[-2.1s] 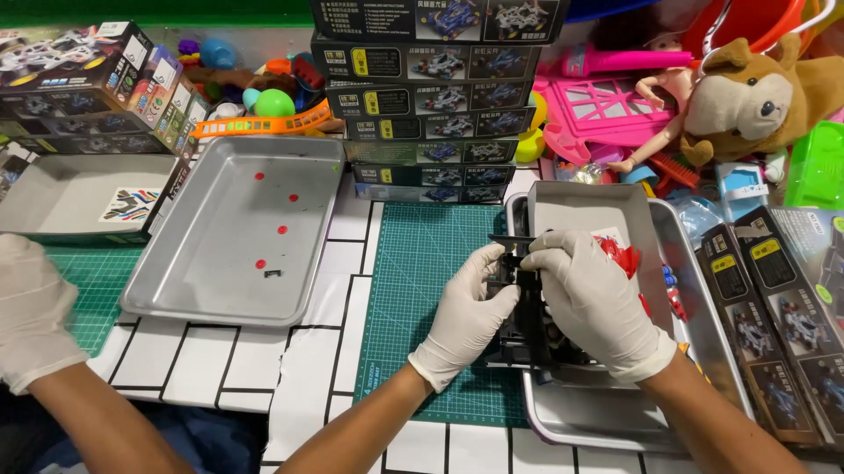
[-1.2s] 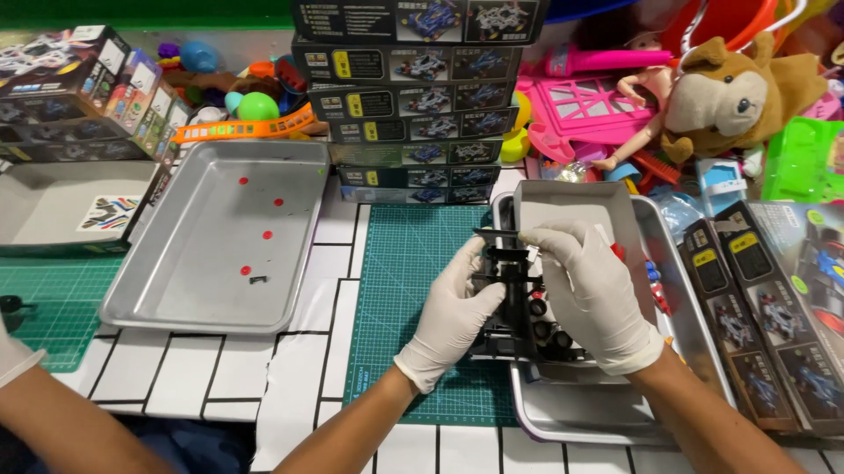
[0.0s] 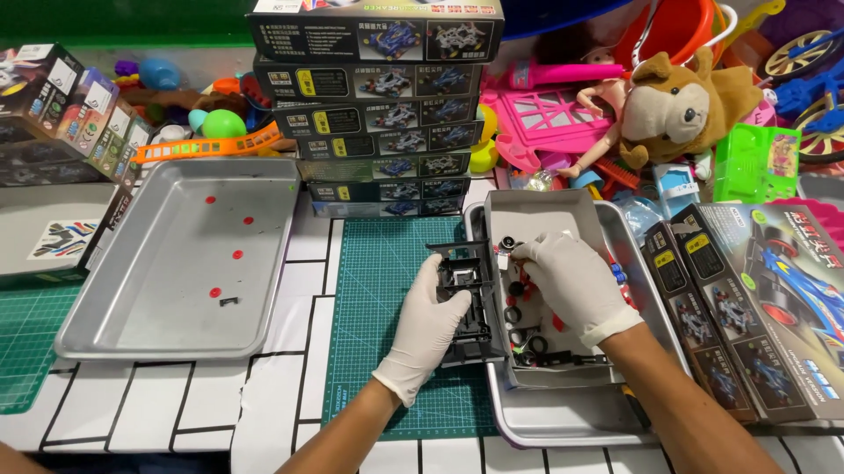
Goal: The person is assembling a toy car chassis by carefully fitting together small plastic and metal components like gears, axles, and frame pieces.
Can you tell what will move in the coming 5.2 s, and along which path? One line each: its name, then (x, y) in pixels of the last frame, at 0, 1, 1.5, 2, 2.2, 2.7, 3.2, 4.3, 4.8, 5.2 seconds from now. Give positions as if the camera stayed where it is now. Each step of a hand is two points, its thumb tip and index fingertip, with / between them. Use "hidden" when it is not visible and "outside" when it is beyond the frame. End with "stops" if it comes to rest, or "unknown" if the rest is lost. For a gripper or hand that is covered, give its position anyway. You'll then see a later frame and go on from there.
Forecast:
black toy car chassis: (464, 303) (473, 308) (473, 309) (475, 312) (476, 312) stops
small brass contact piece: (512, 255) (495, 270) (478, 284) (488, 289) (486, 287) (487, 288) (485, 287) (485, 287) hidden hidden
left hand: (472, 293)/(435, 250) (482, 297)/(478, 259) (481, 292)/(481, 288) (482, 296)/(481, 294) (482, 296)/(480, 293) (485, 298)/(485, 284) (491, 311)/(483, 255) (485, 308)/(474, 252) stops
right hand: (531, 268)/(522, 260) (506, 275)/(505, 269) (494, 284)/(488, 280) (489, 285)/(497, 280) (493, 287)/(491, 280) (497, 287)/(497, 288) (494, 283)/(496, 283) (495, 287)/(492, 285) (504, 288)/(496, 286) (506, 286)/(492, 283)

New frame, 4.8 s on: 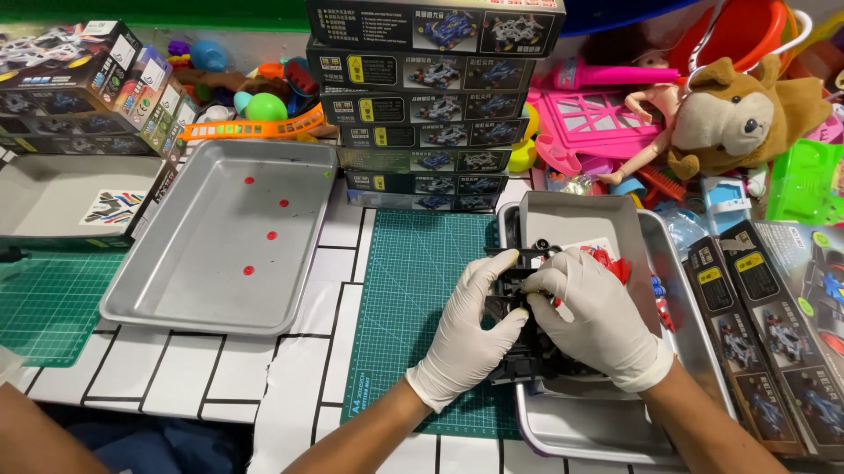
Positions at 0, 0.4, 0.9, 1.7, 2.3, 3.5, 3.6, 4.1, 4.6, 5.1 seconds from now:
left hand: (521, 310)/(514, 252) (519, 308)/(509, 249) (518, 308)/(508, 249) (511, 307)/(500, 242) (519, 309)/(499, 245) (523, 312)/(501, 245) (522, 311)/(501, 244) (521, 311)/(501, 244) (524, 313)/(502, 245) (519, 308)/(485, 235)

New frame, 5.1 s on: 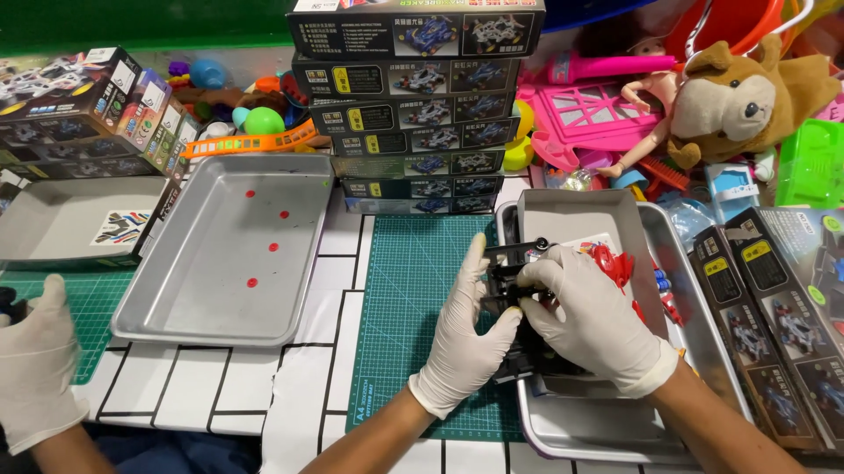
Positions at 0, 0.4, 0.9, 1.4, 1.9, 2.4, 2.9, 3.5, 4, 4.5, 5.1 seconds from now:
left hand: (517, 311)/(479, 238) (516, 309)/(473, 232) (517, 309)/(476, 235) (516, 307)/(472, 236) (512, 304)/(478, 240) (517, 305)/(480, 239) (518, 306)/(483, 236) (519, 307)/(481, 237) (518, 306)/(481, 235) (523, 310)/(489, 237) (511, 302)/(492, 252)
right hand: (524, 302)/(524, 282) (527, 298)/(525, 280) (527, 299)/(519, 285) (530, 298)/(520, 284) (529, 302)/(509, 295) (533, 299)/(514, 293) (535, 297)/(513, 292) (537, 295)/(517, 293) (538, 294)/(516, 286) (538, 295)/(517, 289) (566, 268)/(559, 254)

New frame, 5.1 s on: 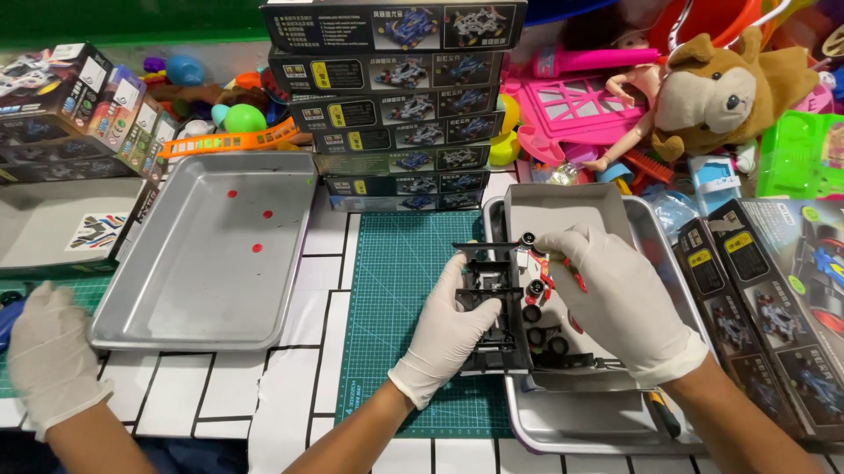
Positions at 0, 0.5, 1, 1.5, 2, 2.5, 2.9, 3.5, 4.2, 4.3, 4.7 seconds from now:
black toy car chassis: (493, 307) (484, 300) (471, 292) (429, 295) (435, 306) (433, 308) (437, 315) (422, 289) stops
small silver electric motor: hidden hidden hidden hidden hidden hidden (545, 305) (504, 288) (517, 291) stops
left hand: (497, 299)/(478, 249) (498, 295)/(457, 248) (479, 285)/(446, 238) (437, 290)/(420, 250) (436, 294)/(429, 264) (411, 271)/(407, 266) (439, 263)/(447, 261) (498, 299)/(501, 293) (492, 305)/(496, 288) (496, 309)/(496, 298) (496, 312)/(496, 301)
right hand: (551, 263)/(544, 249) (541, 283)/(514, 240) (539, 297)/(536, 278) (547, 279)/(550, 271) (519, 326)/(524, 306) (522, 326)/(540, 305) (538, 318)/(544, 311) (496, 292)/(502, 294) (515, 296)/(504, 272) (513, 297)/(502, 278) (511, 299)/(501, 288)

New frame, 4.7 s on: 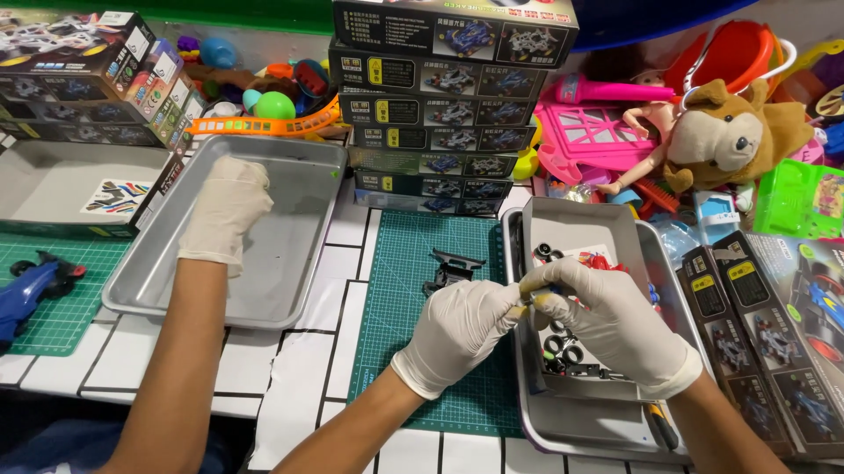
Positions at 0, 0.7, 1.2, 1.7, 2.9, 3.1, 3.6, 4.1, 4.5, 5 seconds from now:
left hand: (524, 306)/(523, 296) (512, 282)/(521, 291) (519, 291)/(526, 297) (506, 280)/(519, 285) (524, 313)/(533, 318) (523, 315)/(534, 320) (522, 313)/(525, 330) (521, 312)/(525, 331) (538, 315)/(537, 327) (536, 319)/(536, 325)
right hand: (532, 298)/(523, 288) (530, 293)/(527, 265) (522, 290)/(516, 280) (532, 281)/(522, 266) (541, 307)/(522, 296) (541, 306)/(520, 308) (535, 307)/(519, 303) (531, 305)/(517, 302) (528, 308)/(509, 304) (525, 312)/(506, 307)

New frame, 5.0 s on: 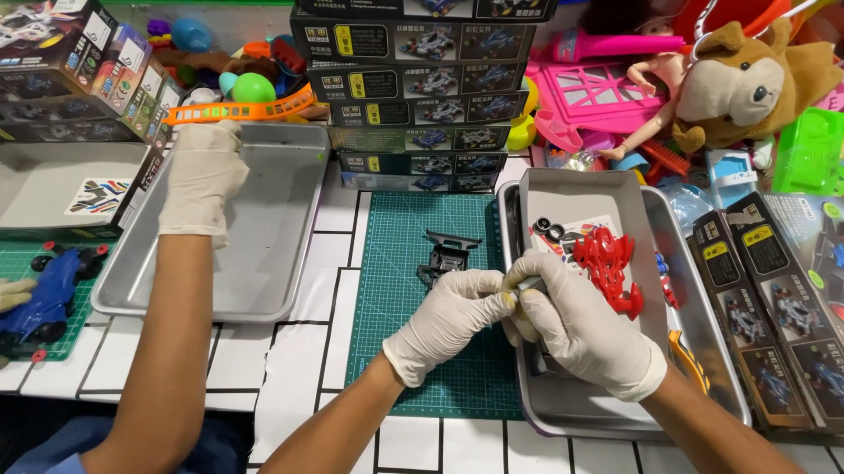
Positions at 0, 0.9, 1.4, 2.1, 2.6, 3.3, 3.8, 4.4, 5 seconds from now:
black toy car chassis: (447, 265) (447, 265) (447, 265) (447, 265) (447, 265) (447, 265) (447, 265) (447, 265) (434, 302)
small silver electric motor: (530, 286) (522, 279) (520, 277) (523, 281) (521, 291) (523, 280) (519, 279) (525, 262) (523, 263)
left hand: (533, 304)/(534, 310) (511, 274)/(510, 290) (512, 275)/(511, 292) (517, 286)/(513, 291) (519, 301)/(513, 309) (517, 286)/(515, 301) (513, 293)/(506, 286) (421, 246)/(415, 245) (426, 266)/(419, 279)
right hand: (522, 296)/(502, 292) (508, 288)/(503, 259) (511, 288)/(504, 261) (510, 293)/(505, 272) (508, 306)/(499, 286) (515, 295)/(510, 263) (514, 292)/(508, 262) (525, 273)/(521, 247) (522, 283)/(514, 255)

